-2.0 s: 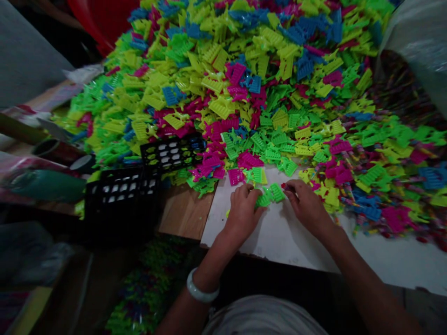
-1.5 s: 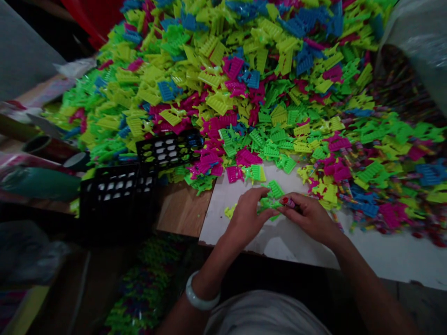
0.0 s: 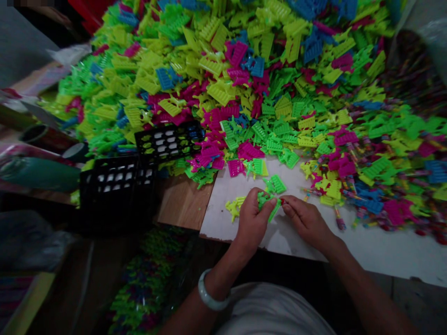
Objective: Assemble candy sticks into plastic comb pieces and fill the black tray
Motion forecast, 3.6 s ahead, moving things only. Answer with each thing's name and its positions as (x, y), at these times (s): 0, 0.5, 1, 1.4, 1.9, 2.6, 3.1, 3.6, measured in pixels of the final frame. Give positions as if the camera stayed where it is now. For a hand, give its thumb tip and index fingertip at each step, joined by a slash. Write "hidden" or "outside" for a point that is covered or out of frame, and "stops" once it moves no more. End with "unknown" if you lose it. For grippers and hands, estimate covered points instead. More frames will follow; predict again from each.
green plastic comb piece: (275, 185) (275, 185) (275, 185) (279, 184) (276, 193) (283, 203) (276, 207) (274, 209)
wrapped candy stick: hidden hidden (306, 199) (303, 202) (290, 191) (292, 199) (293, 200) (293, 208)
left hand: (274, 199)/(267, 203) (276, 199)/(270, 202) (277, 198)/(273, 201) (280, 192)/(283, 183) (273, 204)/(271, 184) (284, 207)/(285, 203) (281, 203)/(275, 204) (277, 200)/(272, 204)
right hand: (284, 208)/(274, 202) (267, 219)/(281, 208) (272, 219)/(277, 191) (323, 196)/(309, 190) (285, 195)/(285, 189) (293, 196)/(289, 198) (292, 204)/(286, 198) (286, 216)/(283, 204)

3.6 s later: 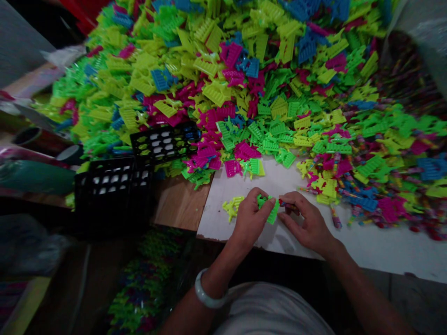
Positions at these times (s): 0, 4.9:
right hand: (281, 216)/(279, 203) (268, 171)/(265, 159)

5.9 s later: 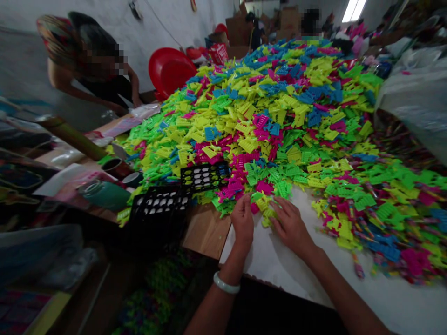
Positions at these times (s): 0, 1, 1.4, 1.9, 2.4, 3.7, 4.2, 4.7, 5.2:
black perforated tray: (205, 177) (205, 177) (205, 177) (205, 177) (205, 177) (295, 249) (310, 257) (315, 262) (316, 260)
yellow plastic comb piece: (266, 210) (288, 215) (263, 212) (276, 225) (276, 225) hidden hidden hidden hidden
pink comb with candy stick: hidden hidden hidden hidden hidden (339, 219) (338, 216) (297, 220) (296, 218)
left hand: (247, 197)/(252, 194) (279, 206)/(274, 190) (297, 220)/(294, 202) (225, 206)/(215, 191) (199, 189)/(198, 160) (304, 278)/(283, 242) (302, 263)/(301, 240) (306, 266)/(303, 248) (304, 262)/(301, 242)
right hand: (271, 216)/(267, 201) (327, 202)/(328, 193) (368, 170)/(369, 166) unknown

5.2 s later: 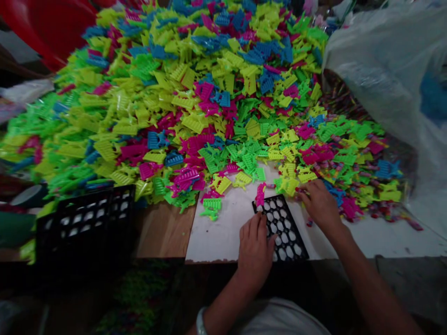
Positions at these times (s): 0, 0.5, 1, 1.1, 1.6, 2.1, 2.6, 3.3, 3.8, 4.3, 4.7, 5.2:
black perforated tray: (281, 229) (283, 234) (283, 229) (283, 230) (282, 235) (282, 234) (282, 232) (271, 223) (275, 224) (278, 216) (281, 217) (277, 225)
pink comb with candy stick: (261, 195) (262, 199) (257, 197) (254, 198) (260, 199) (260, 198) (257, 198) (245, 191) (250, 190) (250, 187) (259, 185) (257, 186)
yellow comb with candy stick: (288, 185) (274, 187) (289, 190) (287, 188) (278, 203) (279, 203) (267, 213) (252, 205) (257, 204) (257, 202) (267, 200) (262, 203)
green comb with candy stick: hidden (282, 183) (282, 183) (282, 183) (282, 183) (282, 183) (282, 183) (277, 192) (277, 189) (266, 213) (276, 210) (268, 214)
yellow comb with candy stick: hidden hidden hidden hidden hidden hidden hidden hidden hidden (311, 198) (302, 197) (291, 195)
left hand: (271, 234)/(267, 217) (260, 206)/(260, 203) (255, 205)/(254, 207) (253, 207)/(254, 207) (252, 209)/(257, 206) (252, 208)/(258, 206) (249, 208)/(256, 205) (242, 201)/(247, 198) (254, 224)/(246, 193) (253, 220)/(250, 192) (267, 222)/(252, 186) (258, 218)/(252, 191)
right hand: (301, 192)/(301, 190) (271, 202)/(273, 201) (274, 199)/(272, 196) (275, 200)/(275, 199) (262, 211)/(265, 209) (261, 213)/(264, 213) (266, 212)/(256, 210) (292, 207)/(282, 206) (276, 206)/(279, 204) (258, 216)/(259, 213) (302, 204)/(297, 193) (300, 218)/(292, 213)

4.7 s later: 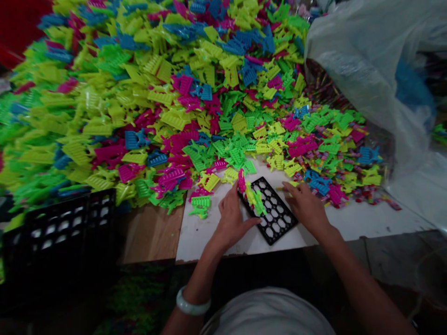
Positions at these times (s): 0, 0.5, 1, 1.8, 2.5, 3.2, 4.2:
black perforated tray: (269, 211) (265, 219) (268, 221) (269, 226) (268, 223) (270, 228) (265, 216)
pink comb with candy stick: (242, 181) (241, 181) (248, 183) (252, 179) stops
green comb with candy stick: (259, 204) (251, 209) (257, 210) (261, 206) stops
yellow comb with candy stick: (288, 189) (278, 189) (288, 181) (265, 180) (255, 187) stops
yellow comb with candy stick: hidden hidden hidden (293, 179) (295, 176) (271, 188) (257, 191)
left hand: (257, 217)/(239, 182) (247, 214)/(240, 187) (249, 217)/(244, 190) (248, 217)/(246, 191) (247, 216)/(246, 191) (247, 215)/(246, 191) (245, 210)/(241, 188)
right hand: (290, 196)/(285, 187) (288, 210)/(280, 206) (275, 195)/(277, 195) (254, 191)/(258, 190) (277, 187)/(272, 183) (260, 198)/(260, 201) (305, 191)/(318, 197)

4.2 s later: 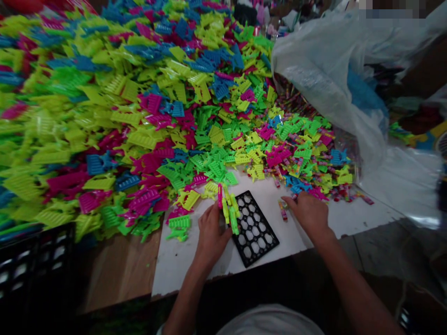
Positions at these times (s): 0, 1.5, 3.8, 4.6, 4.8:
black perforated tray: (250, 229) (252, 228) (256, 236) stops
blue comb with candy stick: (297, 185) (247, 236) (242, 239) stops
pink comb with candy stick: (318, 194) (318, 194) (283, 204) (256, 185) hidden
left hand: (229, 225)/(223, 203) (239, 237)/(223, 202) (246, 188)/(239, 176) (240, 187)/(243, 180) (244, 185)/(243, 176)
right hand: (287, 198)/(300, 203) (257, 229)/(253, 224) (273, 220)/(272, 219) (243, 197)/(243, 199) (242, 199)/(239, 196)

